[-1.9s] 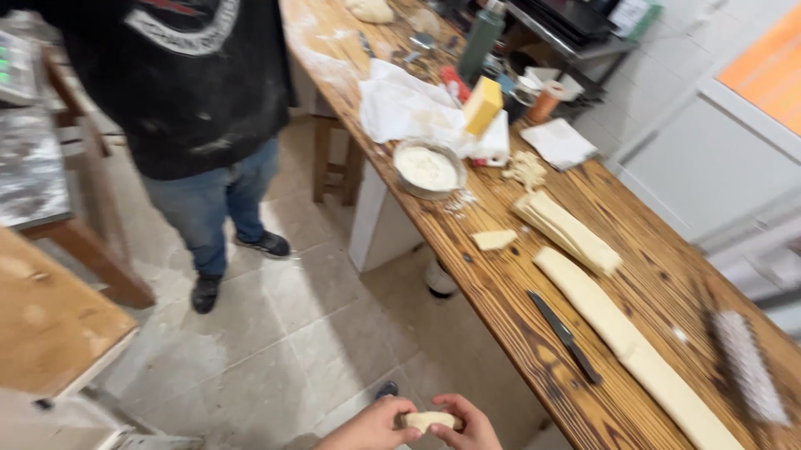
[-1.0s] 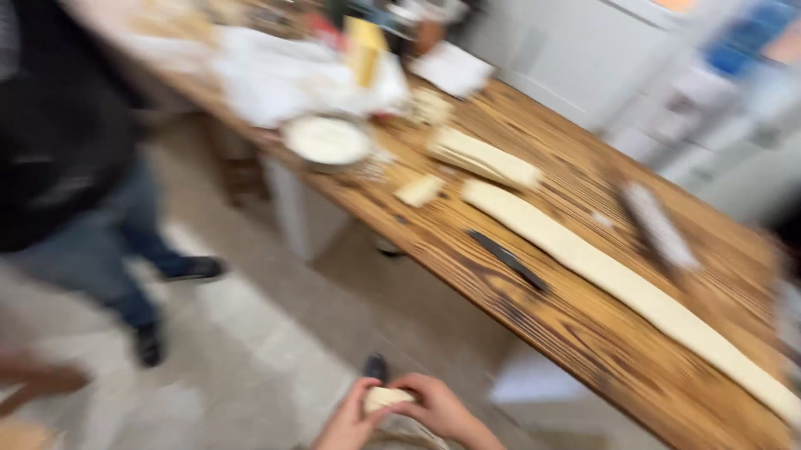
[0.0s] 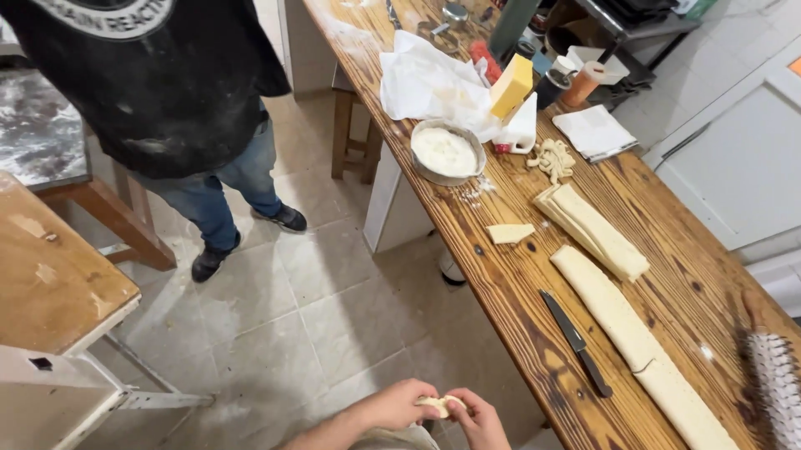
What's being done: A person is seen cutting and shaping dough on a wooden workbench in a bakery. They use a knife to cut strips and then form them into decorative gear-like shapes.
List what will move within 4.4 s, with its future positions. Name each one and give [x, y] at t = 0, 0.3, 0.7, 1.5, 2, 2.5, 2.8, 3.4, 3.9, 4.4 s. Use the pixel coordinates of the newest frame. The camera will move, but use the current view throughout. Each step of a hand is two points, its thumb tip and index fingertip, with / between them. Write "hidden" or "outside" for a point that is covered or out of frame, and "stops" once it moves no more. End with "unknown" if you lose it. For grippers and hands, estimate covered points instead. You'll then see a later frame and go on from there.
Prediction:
narrow dough scrap: [438, 404] [491, 407] [576, 432] [575, 392] [504, 256] stops
wedge-shaped dough scrap: [509, 234] [509, 234] [509, 234] [506, 242] [516, 213] [500, 220] stops
dark-handled knife: [577, 342] [577, 342] [577, 342] [577, 342] [595, 337] [604, 409] outside hidden hidden outside
folded rectangular dough strip: [601, 310] [601, 310] [601, 310] [601, 310] [601, 310] [596, 307] [603, 308] [590, 331] [567, 325] [543, 315]
left hand: [439, 413]/[432, 415] [488, 413]/[491, 409] [595, 448]/[588, 415] [518, 258]/[499, 233] [533, 210]/[533, 200] [569, 275]/[554, 254] [577, 281]/[568, 262] [549, 301]/[542, 289] [532, 298]/[511, 276] [498, 293]/[492, 275]
right hand: [449, 401]/[445, 403] [505, 409]/[505, 397] [598, 421]/[580, 414] [596, 374]/[593, 369] [559, 298]/[558, 292] [614, 436]/[627, 430] outside [628, 397]/[651, 385] [596, 355]/[611, 338] [631, 375]/[648, 362]

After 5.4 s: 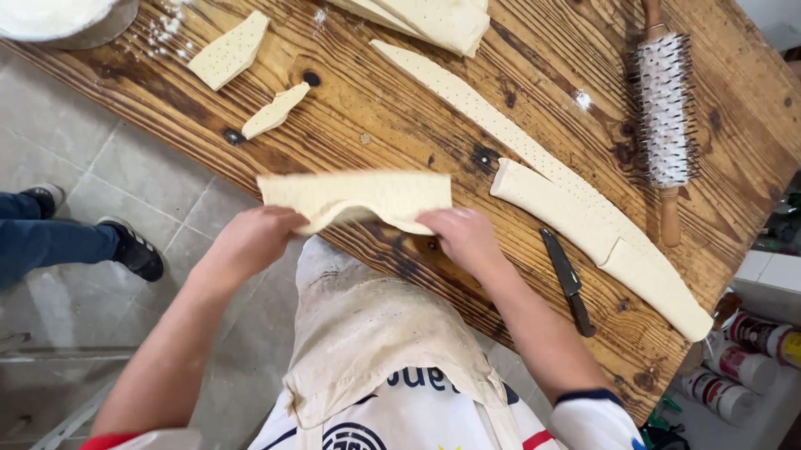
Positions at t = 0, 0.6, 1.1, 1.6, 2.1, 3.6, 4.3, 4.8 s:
dark-handled knife: [567, 280] [567, 280] [567, 280] [567, 280] [567, 280] [589, 318] [635, 348] [635, 348]
folded rectangular dough strip: [357, 199] [383, 223] [378, 225] [373, 224] [379, 225] [364, 213] stops
folded rectangular dough strip: [553, 210] [553, 210] [553, 210] [553, 210] [553, 210] [553, 210] [581, 209] [567, 208]
left hand: [293, 235]/[302, 229] [320, 220]/[336, 221] [377, 252]/[391, 220] [308, 222]/[284, 192] [312, 246]/[296, 220] [472, 236]/[481, 213] [544, 204]/[541, 170] [505, 218]/[515, 206]
right hand: [436, 232]/[417, 222] [457, 240]/[439, 236] [408, 256]/[401, 229] [442, 243]/[448, 220] [441, 246]/[446, 219] [593, 340]/[605, 333] [603, 232]/[616, 214] [581, 257]/[583, 238]

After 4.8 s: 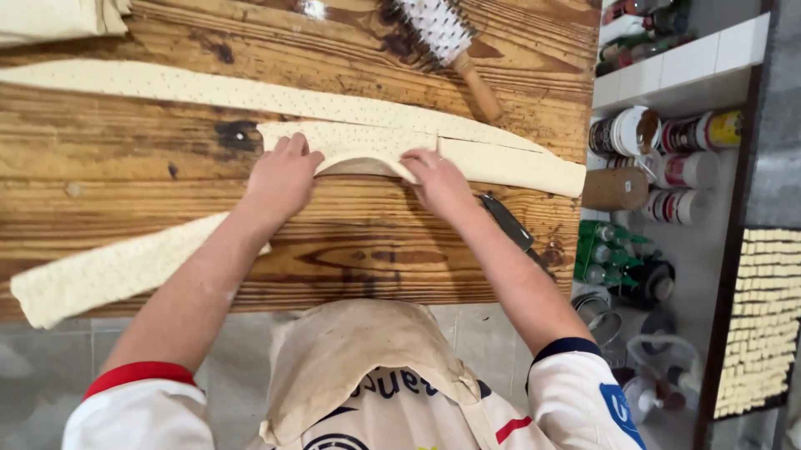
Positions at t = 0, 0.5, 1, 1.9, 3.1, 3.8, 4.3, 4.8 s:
dark-handled knife: [516, 231] [516, 231] [516, 231] [516, 231] [583, 135] [538, 131] stops
folded rectangular dough strip: [353, 146] [377, 255] [382, 246] [372, 241] [366, 239] [375, 224] [127, 195] [199, 160]
left hand: [312, 187]/[314, 170] [340, 241]/[341, 234] [340, 266]/[354, 254] [369, 275]/[362, 234] [334, 256]/[291, 234] [331, 230]/[318, 205] [36, 235]/outside [462, 179]/[454, 146]
right hand: [409, 184]/[399, 164] [449, 235]/[430, 219] [440, 259]/[420, 247] [420, 258]/[419, 226] [594, 170]/[601, 154] [484, 198]/[487, 182] [535, 212]/[540, 196] [563, 183]/[570, 159]

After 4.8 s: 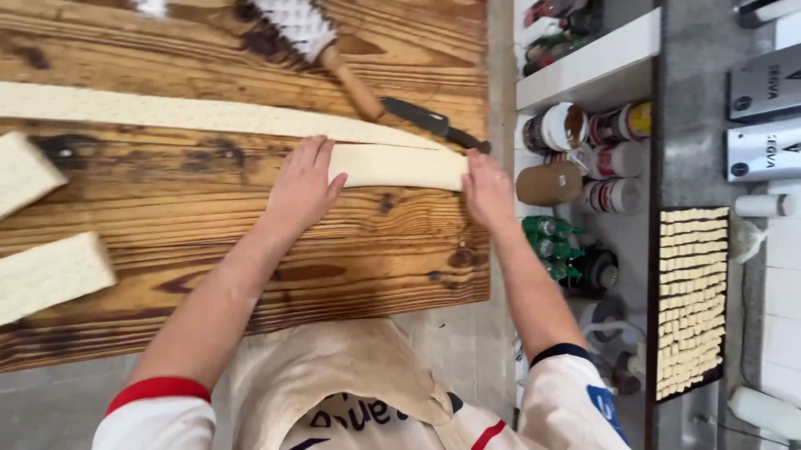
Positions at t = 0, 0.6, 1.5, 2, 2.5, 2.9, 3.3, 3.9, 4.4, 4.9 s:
folded dough strip with tapered end: [394, 166] [404, 181] [400, 244] [398, 252] [393, 244] [400, 246] [405, 255] [395, 254] [326, 343] [326, 343]
left hand: [345, 177]/[332, 143] [356, 213]/[361, 205] [341, 252]/[351, 246] [335, 274]/[344, 263] [414, 280]/[418, 245] [336, 271]/[311, 241] [354, 260]/[336, 223] [407, 280]/[403, 241] [299, 353]/[276, 335] outside
right hand: [465, 175]/[469, 150] [472, 214]/[459, 204] [460, 243]/[451, 244] [462, 266]/[449, 265] [415, 277]/[413, 247] [460, 254]/[471, 228] [452, 253]/[450, 221] [421, 272]/[417, 238] [412, 299]/[398, 265] [325, 335]/[294, 328]

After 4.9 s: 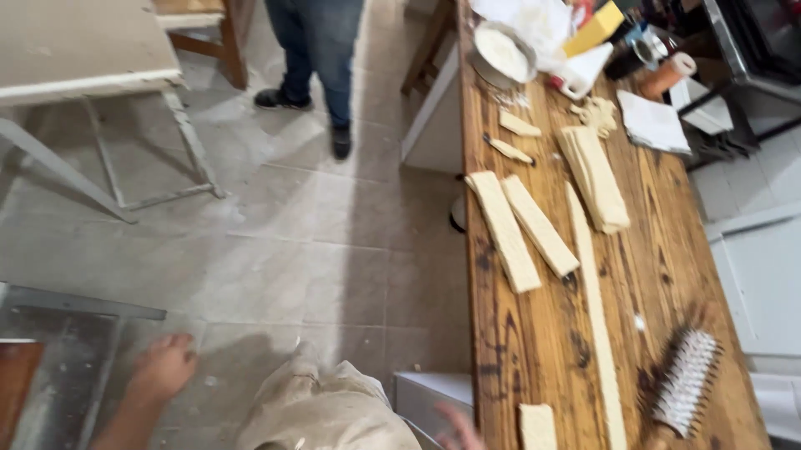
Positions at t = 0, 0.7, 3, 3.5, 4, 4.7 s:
left hand: [190, 357]/[188, 345] [64, 356]/[63, 339] unknown
right hand: [448, 422]/[454, 393] [492, 347]/[516, 336] unknown

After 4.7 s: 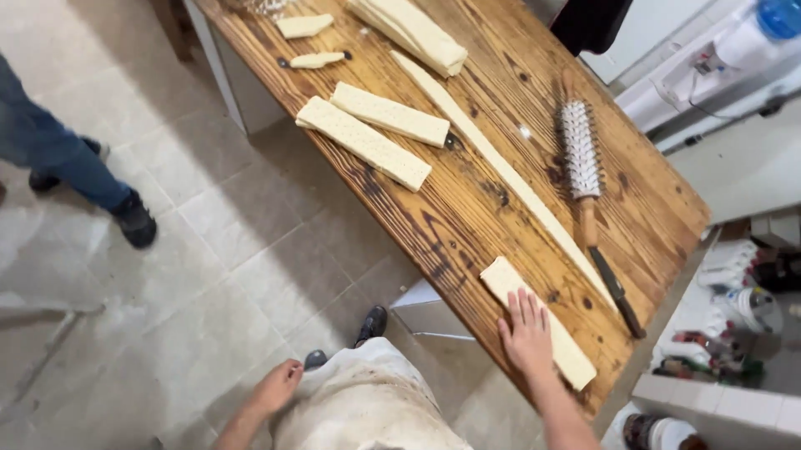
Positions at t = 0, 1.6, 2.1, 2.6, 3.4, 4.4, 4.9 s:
dark-handled knife: [616, 291] [616, 291] [616, 291] [616, 291] [616, 291] [604, 296] [619, 333]
folded rectangular dough strip: [363, 144] [382, 162] [356, 152] [378, 164] [378, 155] stops
left hand: [303, 367]/[303, 367] [339, 139]/[332, 126] [320, 151]/[320, 129] [330, 146]/[331, 135] [346, 148]/[334, 115] [418, 225]/[434, 203] [333, 146]/[342, 130]
right hand: [500, 321]/[511, 292] [428, 190]/[460, 180] unknown

